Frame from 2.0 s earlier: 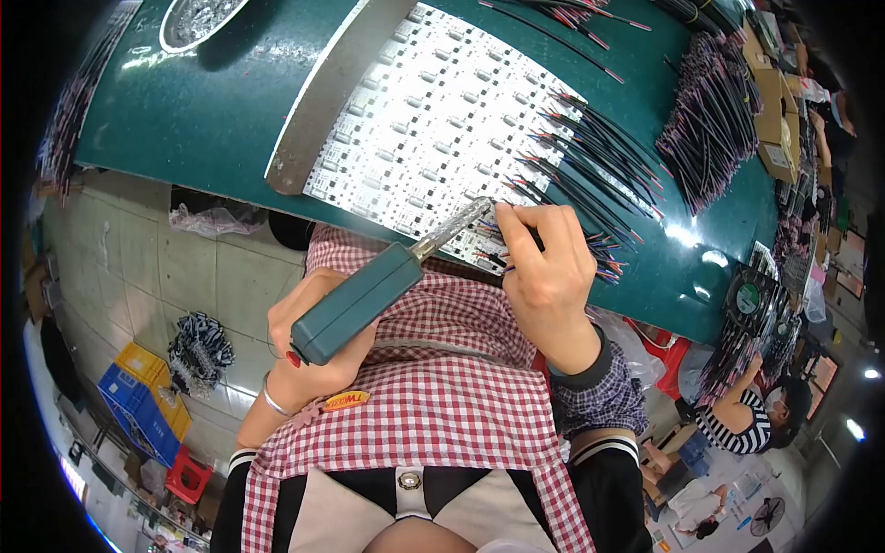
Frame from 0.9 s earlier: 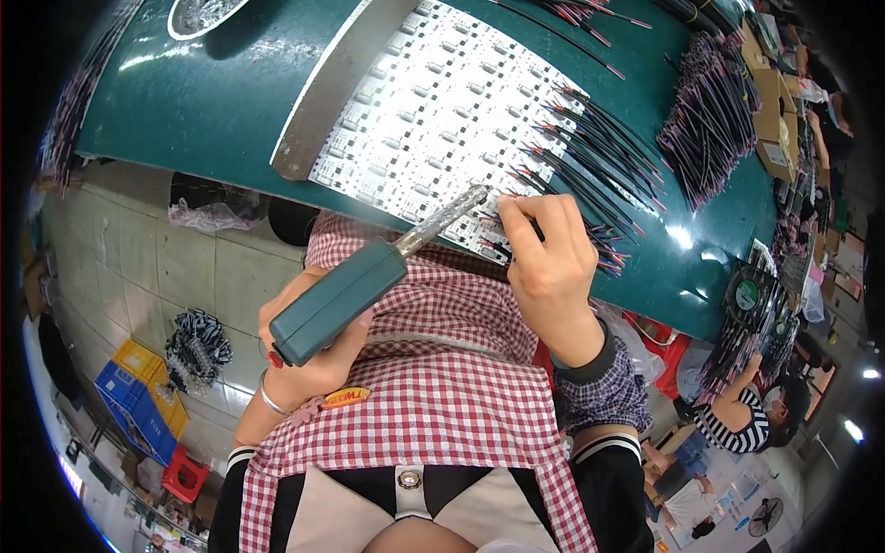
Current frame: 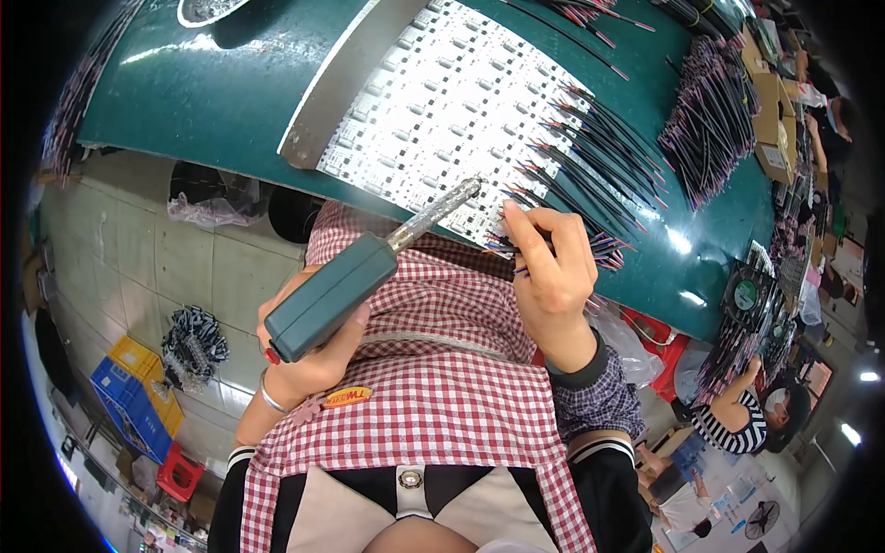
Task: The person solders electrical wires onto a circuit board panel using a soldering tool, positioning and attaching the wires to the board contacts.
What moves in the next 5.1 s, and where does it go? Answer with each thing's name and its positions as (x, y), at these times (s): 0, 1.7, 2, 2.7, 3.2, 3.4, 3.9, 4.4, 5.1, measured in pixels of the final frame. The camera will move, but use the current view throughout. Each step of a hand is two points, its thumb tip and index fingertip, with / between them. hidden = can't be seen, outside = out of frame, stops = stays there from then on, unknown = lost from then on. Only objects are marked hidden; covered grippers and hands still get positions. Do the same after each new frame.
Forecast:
green soldering gun: (346, 286) (371, 301) (346, 306) (337, 305) (359, 314) (362, 315) (352, 319) (364, 312) (362, 320)
bunch of black wires with red and blue tips: (595, 247) (587, 249) (588, 250) (581, 285) stops
left hand: (357, 315)/(352, 289) (361, 322)/(362, 307) (356, 330)/(351, 313) (349, 330)/(344, 305) (359, 332)/(356, 317) (361, 335)/(358, 319) (354, 334)/(349, 322) (360, 331)/(358, 317) (358, 336)/(357, 321)
right hand: (525, 246)/(515, 201) (516, 244)/(504, 216) (513, 243)/(504, 217) (510, 254)/(489, 227) (509, 258)/(492, 232) (512, 262)/(493, 232) (502, 262)/(495, 230) (508, 256)/(492, 230) unknown

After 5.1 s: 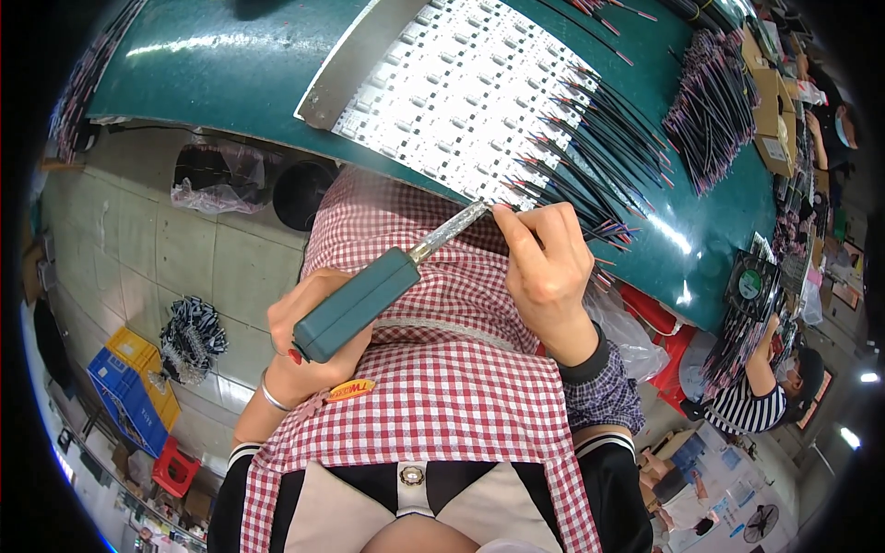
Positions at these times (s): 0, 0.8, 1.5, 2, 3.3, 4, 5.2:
green soldering gun: (369, 294) (374, 289) (311, 264) (308, 236) (268, 226) (271, 206) (262, 181)
bunch of black wires with red and white tips: hidden hidden hidden hidden outside outside (651, 117)
left hand: (364, 312)/(364, 295) (366, 306)/(365, 291) (343, 294)/(338, 275) (340, 265)/(328, 231) (315, 251)/(286, 211) (318, 234)/(294, 195) (323, 215)/(302, 166)

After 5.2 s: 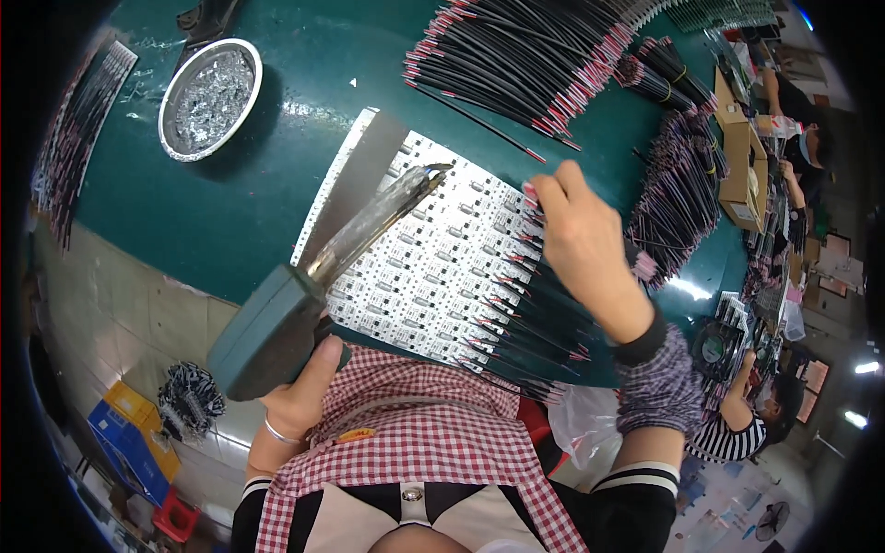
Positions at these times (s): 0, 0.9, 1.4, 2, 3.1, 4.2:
green soldering gun: (282, 318) (371, 278) (387, 280) (371, 284) (398, 279) (388, 280)
bunch of black wires with red and white tips: (588, 232) (559, 252) (560, 251) (559, 252) (562, 252) (565, 246)
left hand: (331, 344)/(311, 306) (390, 313)/(382, 290) (394, 316)/(390, 296) (388, 327)/(382, 303) (401, 313)/(396, 296) (391, 315)/(387, 298)
right hand: (548, 209)/(541, 187) (519, 231)/(512, 207) (520, 234)/(514, 208) (532, 236)/(523, 206) (523, 237)/(516, 208) (527, 230)/(517, 208)

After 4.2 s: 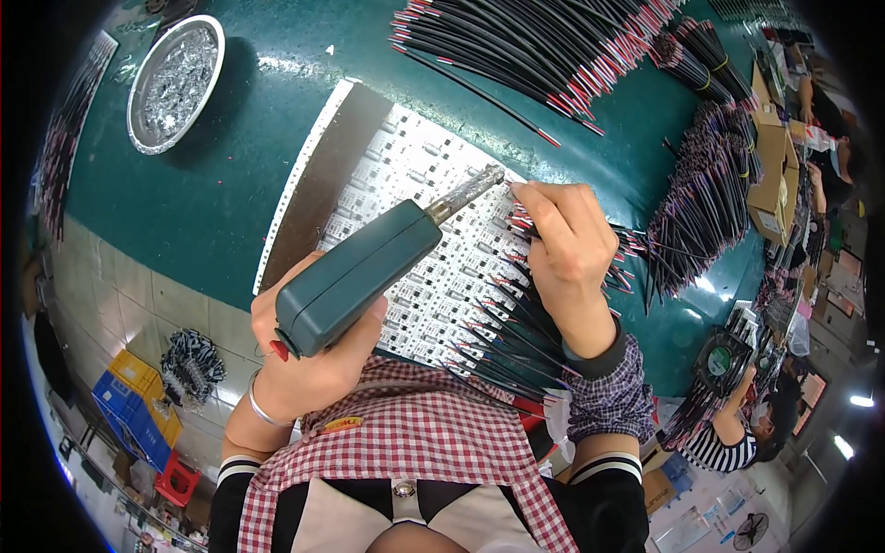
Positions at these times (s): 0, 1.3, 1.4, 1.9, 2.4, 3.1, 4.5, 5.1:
green soldering gun: (372, 267) (346, 274) (346, 274) (372, 275) (373, 273) (371, 279) (339, 286) (356, 283)
bunch of black wires with red and white tips: (575, 236) (566, 256) (565, 257) (564, 258) (563, 257) (562, 255) (554, 274) (551, 268)
left hand: (375, 305)/(369, 288) (363, 315)/(368, 298) (365, 313)/(367, 300) (374, 313)/(366, 291) (378, 310)/(368, 294) (372, 314)/(364, 297) (360, 323)/(355, 308) (365, 321)/(359, 302)
right hand: (535, 214)/(524, 189) (534, 244)/(519, 187) (531, 239)/(516, 194) (520, 234)/(513, 201) (534, 244)/(512, 200) (521, 230)/(512, 203) (524, 257)/(507, 199) (521, 253)/(501, 211)

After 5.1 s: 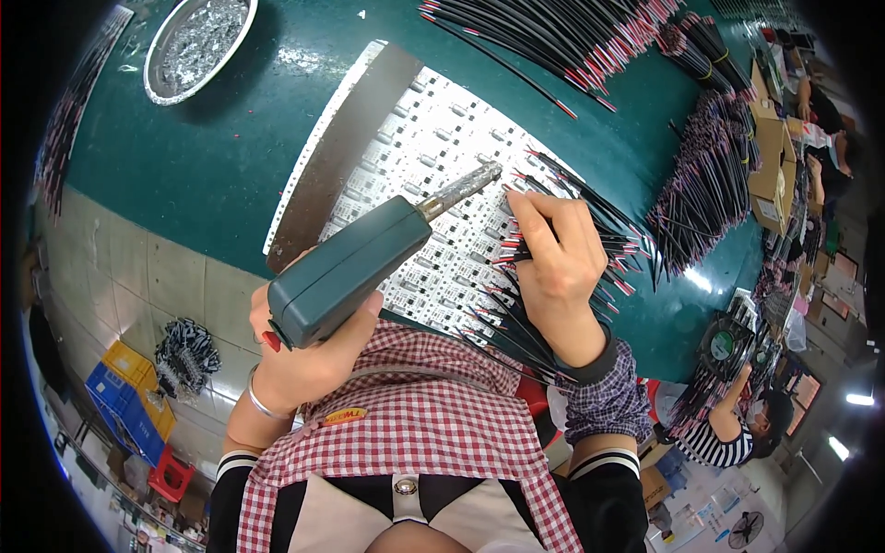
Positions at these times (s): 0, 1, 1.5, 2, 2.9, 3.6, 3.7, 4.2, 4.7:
green soldering gun: (364, 261) (380, 264) (376, 270) (372, 272) (359, 278) (384, 271) (384, 271) (336, 270) (341, 274)
bunch of black wires with red and white tips: (567, 250) (562, 248) (563, 246) (563, 246) (563, 246) (562, 245) (561, 245) (611, 287) (552, 265)
left hand: (373, 303)/(368, 282) (380, 301)/(371, 286) (374, 307)/(366, 289) (373, 308)/(366, 294) (367, 313)/(363, 294) (381, 303)/(372, 292) (381, 305)/(373, 295) (356, 310)/(359, 305) (357, 313)/(358, 306)

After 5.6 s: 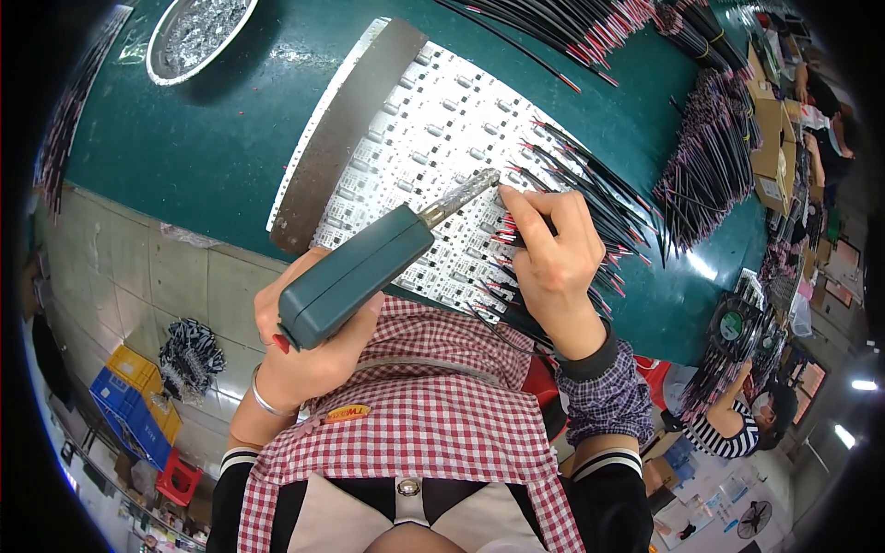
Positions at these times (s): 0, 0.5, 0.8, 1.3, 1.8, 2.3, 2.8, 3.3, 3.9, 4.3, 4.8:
green soldering gun: (369, 267) (369, 272) (360, 273) (368, 277) (343, 283) (331, 278) (354, 283) (362, 286) (364, 287) (353, 288) (363, 298)
bunch of black wires with red and white tips: (557, 247) (560, 246) (560, 247) (559, 246) (564, 253) (553, 271) (544, 270) stops
left hand: (373, 300)/(367, 285) (369, 302)/(365, 288) (369, 309)/(367, 295) (367, 308)/(361, 293) (358, 317)/(353, 292) (356, 307)/(348, 290) (360, 311)/(355, 289) (363, 315)/(358, 299) (361, 316)/(359, 303) (358, 320)/(353, 298) (364, 324)/(361, 306)
right hand: (535, 235)/(509, 187) (528, 221)/(511, 190) (525, 222)/(509, 191) (529, 226)/(511, 191) (540, 233)/(518, 190) (535, 253)/(511, 200) (525, 250)/(503, 206) stops

